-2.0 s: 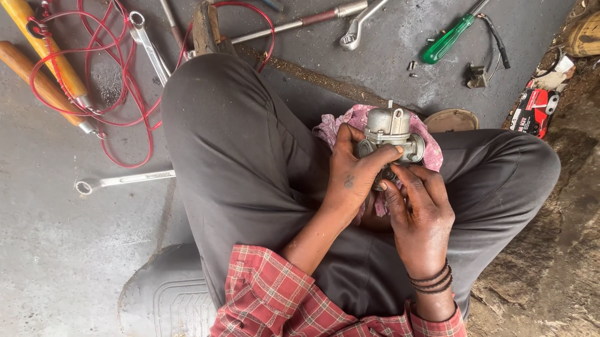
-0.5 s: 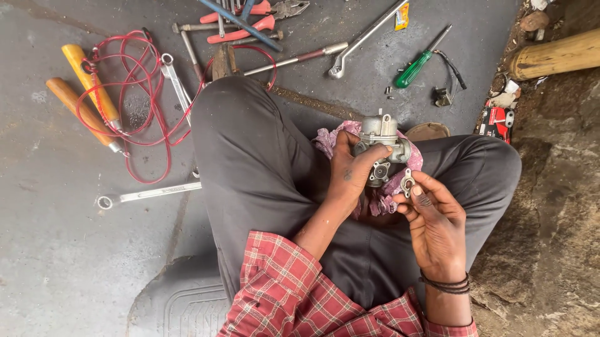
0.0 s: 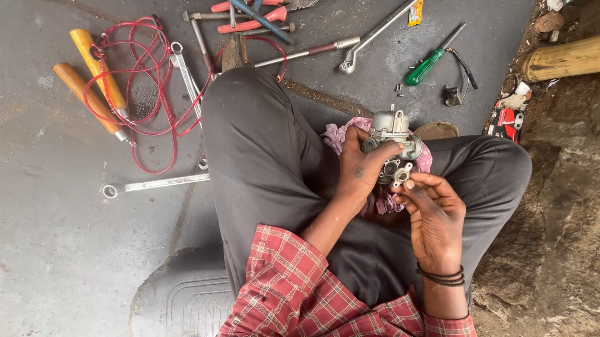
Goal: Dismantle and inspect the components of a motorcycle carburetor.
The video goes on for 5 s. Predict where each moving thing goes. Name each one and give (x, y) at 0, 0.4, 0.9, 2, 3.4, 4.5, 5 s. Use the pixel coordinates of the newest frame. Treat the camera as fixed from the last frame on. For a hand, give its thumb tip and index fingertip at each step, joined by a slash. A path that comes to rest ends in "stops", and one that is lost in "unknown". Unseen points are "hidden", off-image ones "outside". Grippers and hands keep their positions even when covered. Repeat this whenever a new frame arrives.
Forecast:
silver carburetor body: (392, 142) (394, 142) (393, 140) (391, 139) (373, 109) (379, 120) (379, 119)
small metal flange cover: (402, 175) (398, 170) (391, 171) (388, 169) (382, 137) (388, 155) hidden
small metal screw: (400, 95) (400, 95) (400, 95) (400, 95) hidden (399, 154) hidden
left hand: (398, 144)/(372, 140) (401, 147)/(375, 141) (399, 145)/(374, 139) (397, 145)/(371, 140) (377, 116)/(356, 116) (385, 130)/(363, 125) (390, 131)/(366, 124)
right hand: (413, 184)/(413, 173) (409, 181)/(410, 172) (397, 183)/(407, 168) (390, 178)/(399, 155) (411, 87)/(411, 82) (407, 158)/(403, 148) (409, 159)/(408, 151)

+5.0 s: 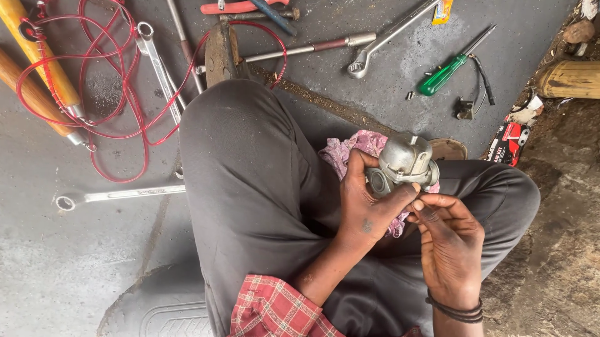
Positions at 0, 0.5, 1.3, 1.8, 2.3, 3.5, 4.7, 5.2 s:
silver carburetor body: (403, 167) (405, 165) (398, 168) (394, 169) (389, 166) (402, 158) (380, 141) (379, 147)
small metal flange cover: hidden hidden hidden (403, 204) (399, 202) hidden (400, 172) (398, 180)
small metal screw: (409, 95) (409, 95) (409, 95) (409, 95) (409, 95) (409, 95) hidden (431, 187)
left hand: (414, 184)/(386, 167) (414, 186)/(386, 169) (408, 187)/(378, 172) (403, 185)/(373, 171) (399, 181)/(370, 170) (413, 180)/(383, 159) (393, 157)/(365, 145) (390, 164)/(364, 152)
right hand: (424, 207)/(424, 196) (423, 207)/(424, 194) (412, 213)/(418, 197) (399, 215)/(412, 194) (398, 216)/(417, 193) (408, 205)/(421, 192) (424, 97)/(426, 84) (437, 191)/(442, 182)

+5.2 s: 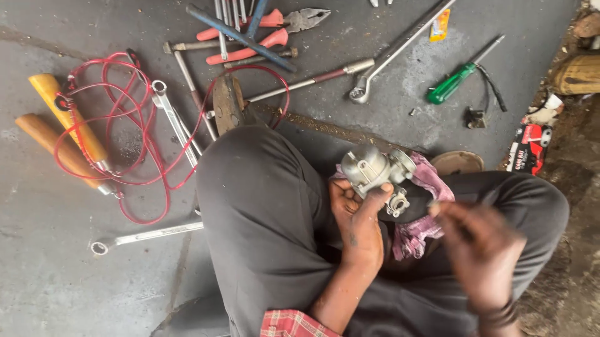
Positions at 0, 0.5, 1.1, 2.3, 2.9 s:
silver carburetor body: (374, 172) (378, 181) (377, 178) (382, 178) (385, 179)
small metal flange cover: (397, 203) (398, 208) (396, 212) hidden (405, 216)
small metal screw: (432, 205) (403, 225) hidden hidden hidden
right hand: (439, 208)/(442, 199) (403, 234)/(411, 225) (397, 233)/(404, 222) (407, 224)/(410, 215) (422, 223)/(424, 206)

